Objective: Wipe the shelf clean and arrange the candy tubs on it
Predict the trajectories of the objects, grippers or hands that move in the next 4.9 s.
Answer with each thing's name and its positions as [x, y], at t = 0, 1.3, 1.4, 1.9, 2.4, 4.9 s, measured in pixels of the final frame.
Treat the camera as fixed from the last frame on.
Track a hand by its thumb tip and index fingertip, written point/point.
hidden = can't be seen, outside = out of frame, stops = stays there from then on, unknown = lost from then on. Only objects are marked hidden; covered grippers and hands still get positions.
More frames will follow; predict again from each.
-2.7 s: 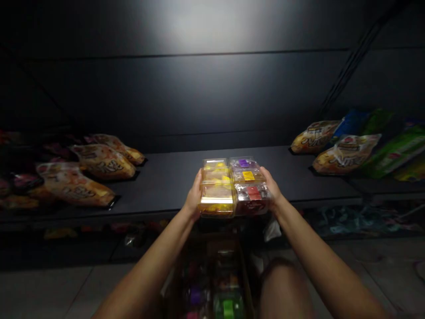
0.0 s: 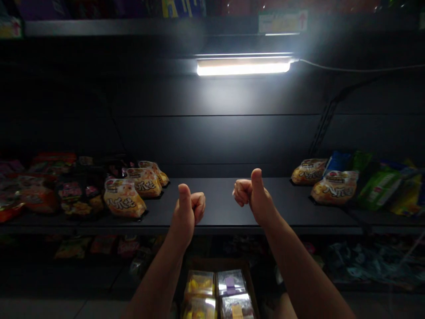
white cloth: hidden [291, 264] [291, 260] [238, 254] [226, 253] hidden
left hand: [182, 185]/[196, 215] [259, 275]/[260, 274] [266, 272]/[266, 264] [238, 238]/[240, 241] [212, 245]/[225, 248] unknown
right hand: [260, 170]/[247, 201] [289, 259]/[288, 251] [293, 261]/[289, 252] [254, 286]/[248, 248] [222, 285]/[219, 258] unknown

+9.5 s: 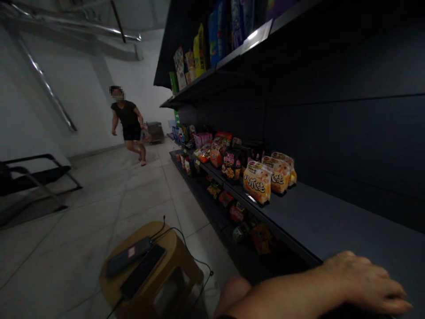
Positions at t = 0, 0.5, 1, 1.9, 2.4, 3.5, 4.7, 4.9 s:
left hand: [416, 312]/[398, 302] [415, 313]/[399, 304] outside/[402, 303] [422, 304]/[403, 302] [415, 298]/[401, 301] [376, 277]/[360, 275] [327, 234]/[318, 239] [326, 233]/[318, 238]

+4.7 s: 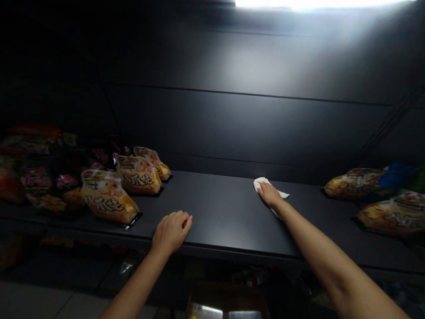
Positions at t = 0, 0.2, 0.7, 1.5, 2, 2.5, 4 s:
white cloth: [264, 186] [241, 181] [252, 184] [214, 228] [226, 190] [211, 192] [175, 207]
left hand: [190, 218]/[186, 226] [190, 217]/[186, 225] [189, 217]/[185, 227] [188, 219]/[185, 225] [186, 218]/[184, 226] [186, 218]/[183, 225] [177, 238]/[183, 223]
right hand: [257, 188]/[258, 183] [236, 182]/[237, 178] [246, 188]/[247, 182] [214, 245]/[207, 227] [221, 196]/[222, 188] [210, 201]/[207, 192] [178, 223]/[173, 211]

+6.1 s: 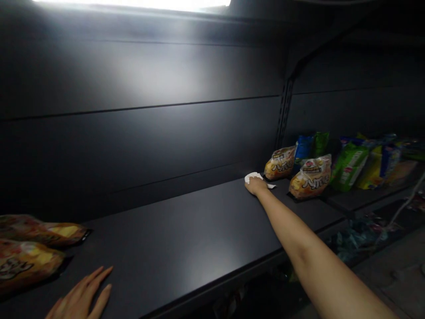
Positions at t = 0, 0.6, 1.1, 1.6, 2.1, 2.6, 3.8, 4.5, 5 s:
white cloth: [254, 180] [250, 183] [235, 211] [255, 203] [197, 223] [215, 205] [185, 199] [58, 283] [204, 205]
right hand: [247, 182]/[250, 179] [243, 187]/[243, 181] [232, 225]/[228, 211] [254, 214]/[248, 202] [194, 241]/[192, 224] [212, 216]/[210, 205] [179, 207]/[181, 199] [59, 313]/[48, 300] [200, 214]/[200, 204]

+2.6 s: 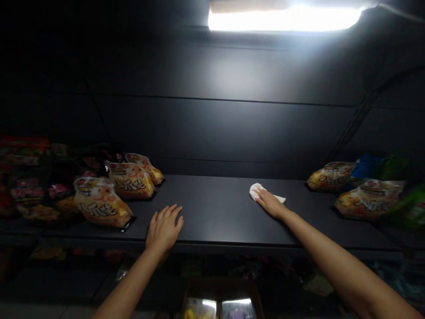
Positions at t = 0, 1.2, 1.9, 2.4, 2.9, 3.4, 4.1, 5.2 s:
white cloth: [258, 191] [231, 180] [159, 202] [248, 189] [226, 185] [179, 178] [250, 180] [180, 212]
left hand: [180, 217]/[181, 207] [180, 215]/[181, 206] [176, 215]/[173, 199] [178, 215]/[177, 203] [180, 215]/[181, 207] [178, 214]/[181, 207] [181, 215]/[183, 210] [165, 220]/[164, 202]
right hand: [255, 199]/[252, 191] [227, 184]/[227, 179] [160, 217]/[154, 208] [245, 195]/[244, 187] [223, 191]/[223, 184] [174, 183]/[174, 178] [247, 183]/[247, 178] [157, 232]/[153, 217]

